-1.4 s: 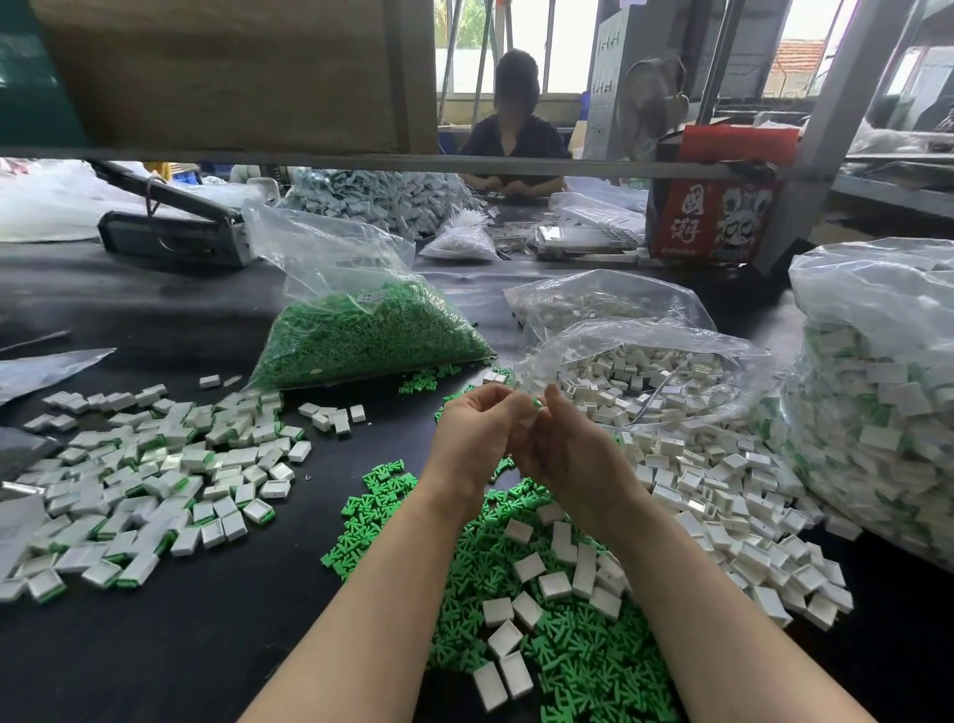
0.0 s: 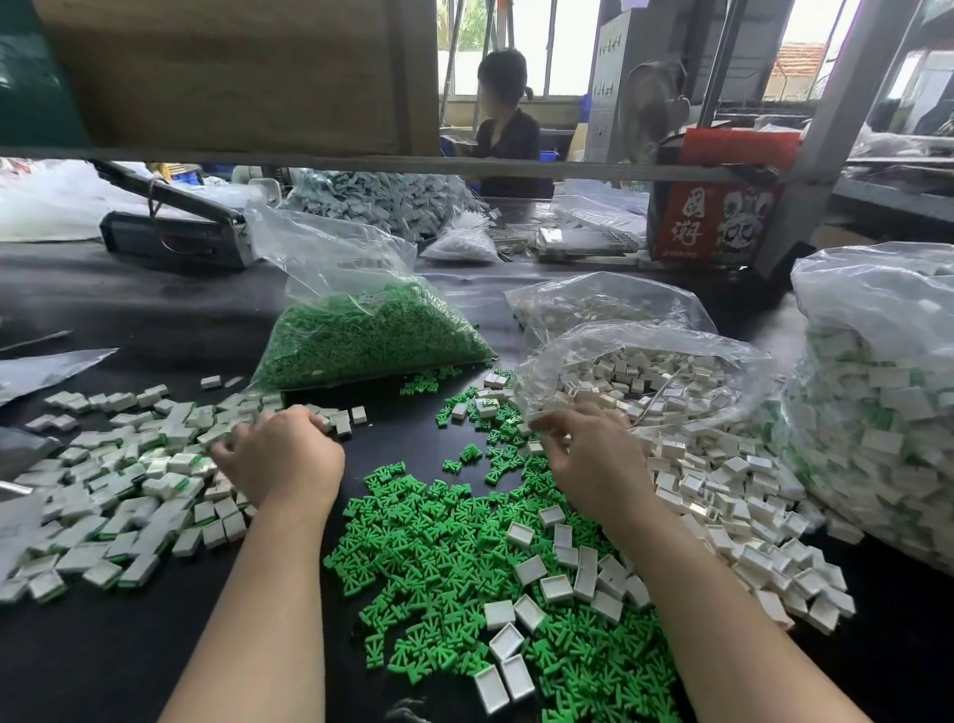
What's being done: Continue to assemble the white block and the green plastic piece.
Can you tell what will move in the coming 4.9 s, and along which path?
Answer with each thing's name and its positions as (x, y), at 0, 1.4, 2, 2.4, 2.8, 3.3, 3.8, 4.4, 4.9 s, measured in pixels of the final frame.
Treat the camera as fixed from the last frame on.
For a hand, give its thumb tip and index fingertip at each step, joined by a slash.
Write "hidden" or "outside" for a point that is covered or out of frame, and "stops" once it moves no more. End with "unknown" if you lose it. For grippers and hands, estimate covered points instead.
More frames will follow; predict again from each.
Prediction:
small white plastic block: hidden (499, 387) (479, 402) (479, 398) (478, 391) (488, 390) (519, 397) stops
left hand: (313, 434)/(313, 422) (491, 396)/(505, 389) (482, 399)/(470, 401) (480, 394)/(484, 396) (488, 399)/(488, 380) (502, 397)/(494, 391) (526, 404)/(527, 397) stops
right hand: (538, 428)/(530, 416) (481, 489)/(487, 469) (464, 516)/(457, 493) (495, 493)/(496, 488) (489, 504)/(487, 493) (520, 477)/(509, 480) (544, 395)/(544, 385) (551, 390)/(553, 383) (536, 398)/(539, 388)

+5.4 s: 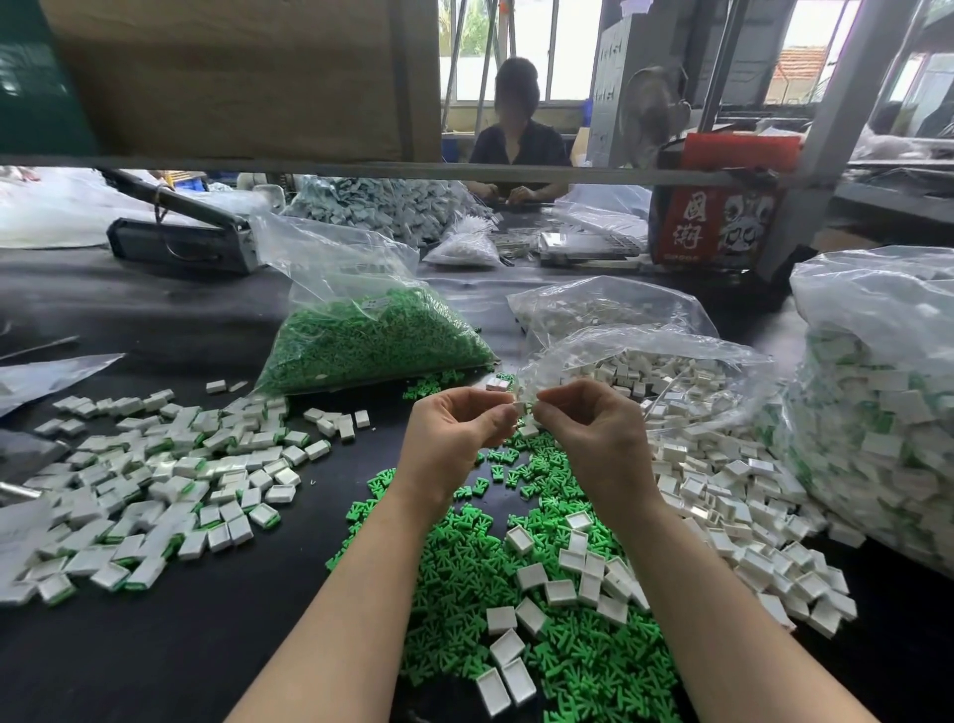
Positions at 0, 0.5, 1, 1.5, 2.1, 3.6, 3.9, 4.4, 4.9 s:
small white plastic block: (517, 401) (517, 403) (517, 400) (514, 398) (522, 396) (514, 397) (514, 399) (523, 428) (522, 428)
small green plastic piece: (529, 402) (529, 404) (529, 400) (529, 395) (529, 396) (522, 400) (522, 405) (528, 429) (527, 430)
left hand: (523, 410)/(518, 404) (519, 411)/(519, 405) (521, 406)/(520, 402) (518, 406)/(517, 401) (528, 403)/(525, 392) (517, 405)/(516, 399) (518, 404)/(517, 397) (517, 418)/(527, 440) (516, 423)/(519, 441)
right hand: (534, 408)/(538, 401) (535, 409)/(537, 401) (535, 405)/(538, 393) (531, 407)/(534, 385) (534, 396)/(543, 392) (527, 406)/(530, 405) (527, 404)/(526, 416) (533, 410)/(532, 443) (532, 410)/(534, 452)

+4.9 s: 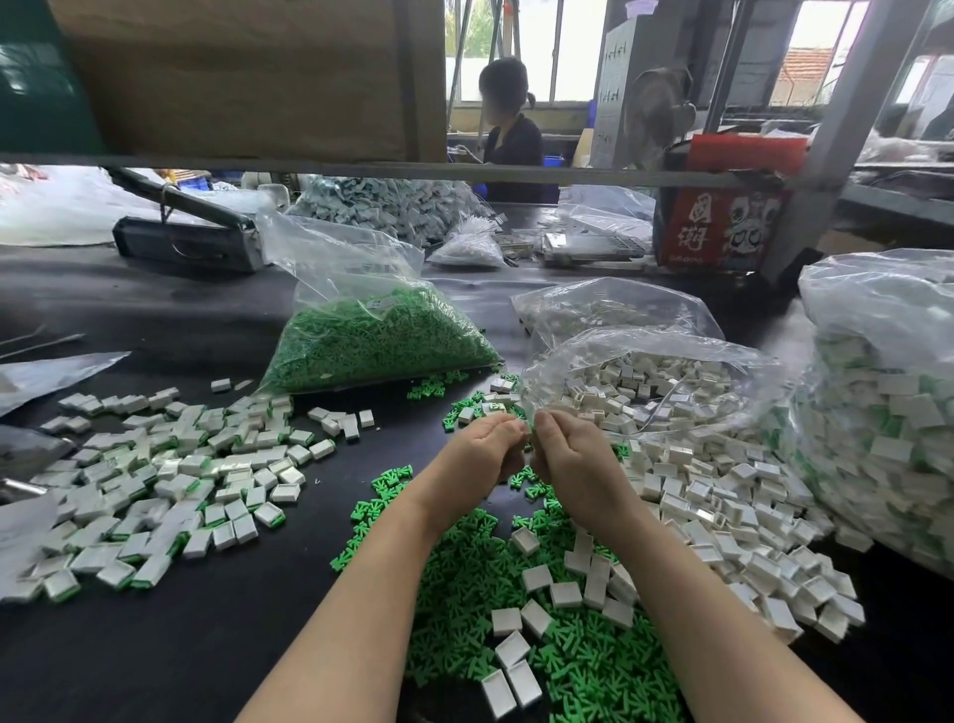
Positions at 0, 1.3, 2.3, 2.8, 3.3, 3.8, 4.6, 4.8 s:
small white plastic block: (528, 429) hidden (549, 404) (544, 409) (547, 406) hidden hidden hidden
left hand: (521, 424)/(525, 442) (532, 427)/(556, 439) (547, 406)/(554, 403) (544, 412)/(548, 411) (549, 411)/(552, 422) (540, 416)/(545, 429) stops
right hand: (538, 411)/(539, 453) (538, 420)/(528, 449) (559, 385)/(503, 411) (549, 396)/(497, 410) (543, 399)/(509, 424) (532, 408)/(508, 439) (530, 410)/(518, 453) (530, 408)/(520, 455)

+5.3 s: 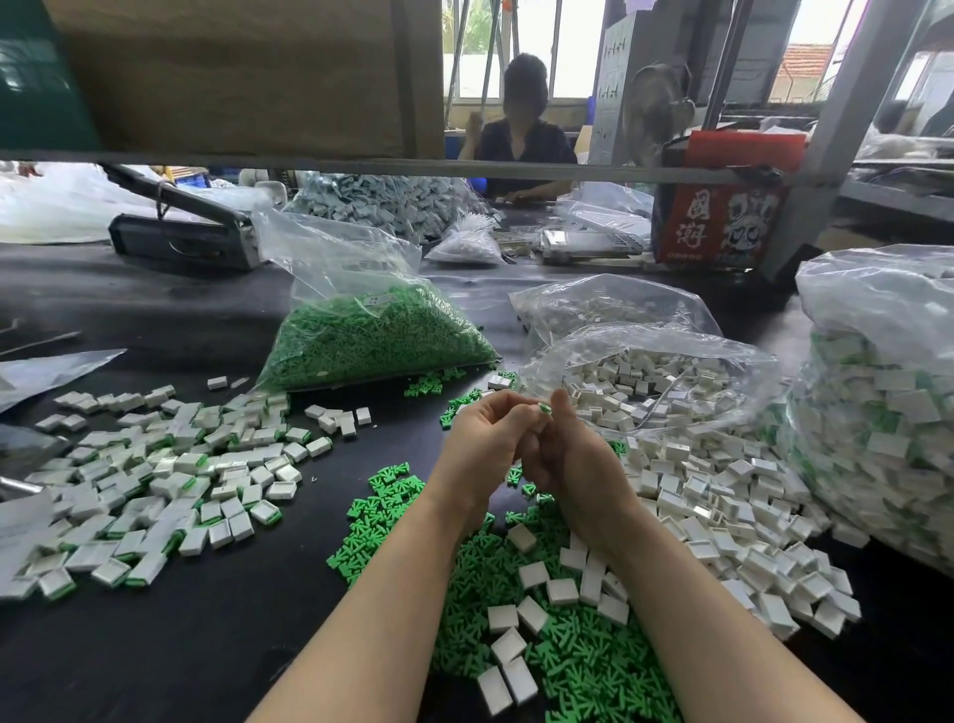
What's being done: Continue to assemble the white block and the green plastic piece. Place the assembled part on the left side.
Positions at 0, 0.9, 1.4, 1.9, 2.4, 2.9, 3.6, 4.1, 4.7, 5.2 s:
small white plastic block: (543, 408) (461, 397) (378, 429) (303, 458) stops
small white plastic block: hidden hidden hidden hidden hidden (531, 424) (506, 404) (515, 407) (522, 410) (524, 408)
left hand: (538, 412)/(545, 419) (469, 399)/(462, 398) (288, 452)/(283, 439) (469, 447)/(454, 442) (516, 449)/(531, 440) (549, 438)/(546, 420) (523, 415)/(516, 400) (530, 416)/(509, 412) (547, 431)/(518, 410) (544, 430)/(525, 414)
right hand: (553, 389)/(525, 448) (539, 403)/(542, 443) (543, 420)/(546, 440) (607, 452)/(584, 415) (590, 458)/(570, 444) (537, 423)/(540, 419) (517, 476)/(523, 470) (536, 435)/(534, 433) (547, 414)/(548, 398) (549, 410)/(547, 389)

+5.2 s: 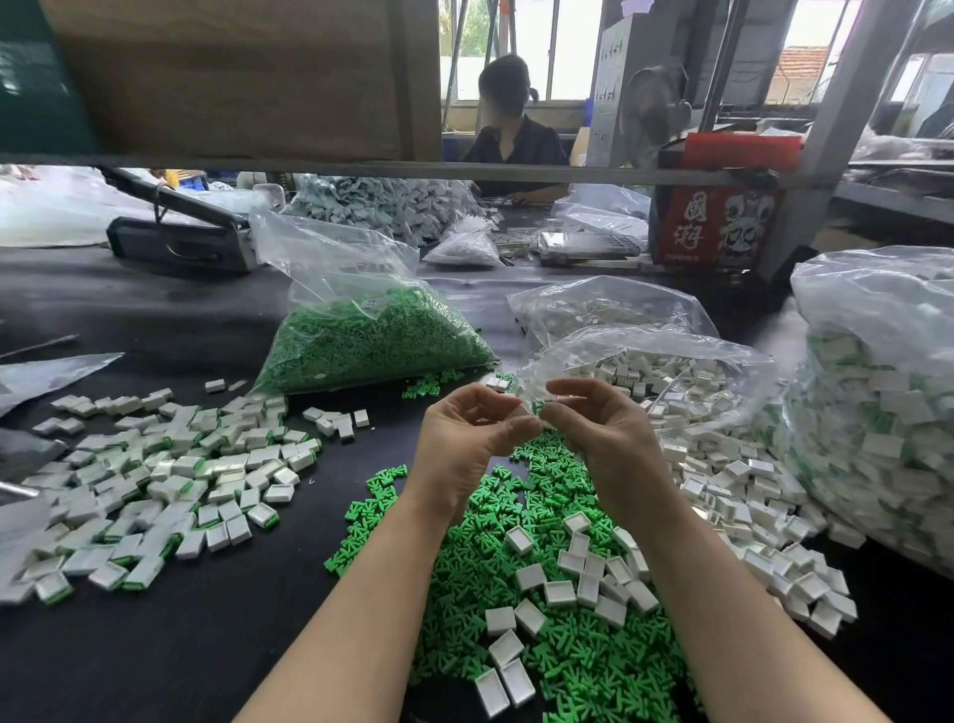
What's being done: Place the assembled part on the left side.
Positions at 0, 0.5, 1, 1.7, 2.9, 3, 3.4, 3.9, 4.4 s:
small white plastic block: (522, 410) (528, 409) (520, 402) (526, 407) (525, 430) (526, 430) (524, 431) (520, 415) (520, 413)
small green plastic piece: (550, 400) (539, 406) (537, 400) (532, 407) (530, 434) (530, 434) (529, 434) (527, 427) (526, 419)
left hand: (542, 432)/(522, 415) (538, 425)/(532, 406) (520, 411)/(514, 399) (532, 416)/(530, 407) (527, 439)/(528, 426) (525, 440)/(528, 425) (525, 441)/(527, 426) (526, 429)/(524, 410) (520, 418)/(522, 405)
right hand: (547, 411)/(545, 391) (542, 414)/(543, 398) (546, 404)/(543, 384) (537, 411)/(537, 398) (533, 436)/(530, 464) (533, 437)/(530, 464) (528, 437)/(532, 466) (552, 406)/(554, 438) (532, 413)/(537, 443)

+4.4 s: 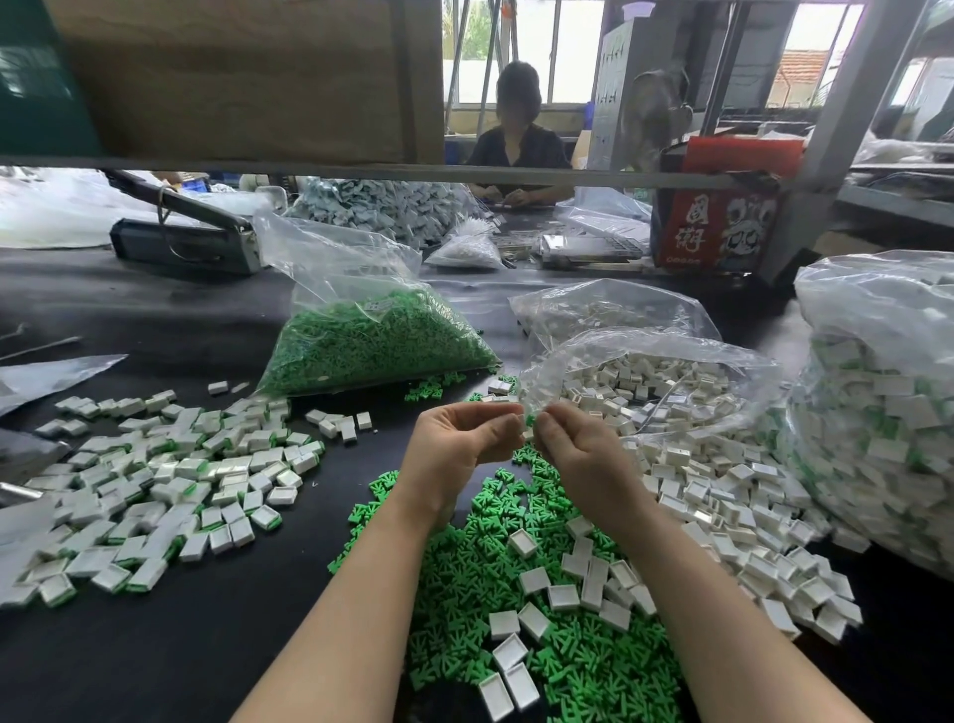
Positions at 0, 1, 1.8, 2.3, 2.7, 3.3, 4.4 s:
small white plastic block: (523, 416) hidden hidden (530, 422) (542, 422) (540, 421) (537, 416)
small green plastic piece: (529, 422) hidden hidden (536, 416) (548, 421) (546, 418) (542, 415)
left hand: (523, 421)/(525, 408) (525, 432)/(524, 460) (519, 425)/(532, 449) (532, 424)/(533, 418) (542, 429)/(550, 422) (537, 426)/(549, 409) (535, 421)/(548, 410)
right hand: (535, 416)/(540, 447) (529, 435)/(517, 454) (525, 424)/(522, 450) (538, 398)/(526, 460) (545, 403)/(514, 451) (549, 402)/(507, 432) (547, 402)/(501, 427)

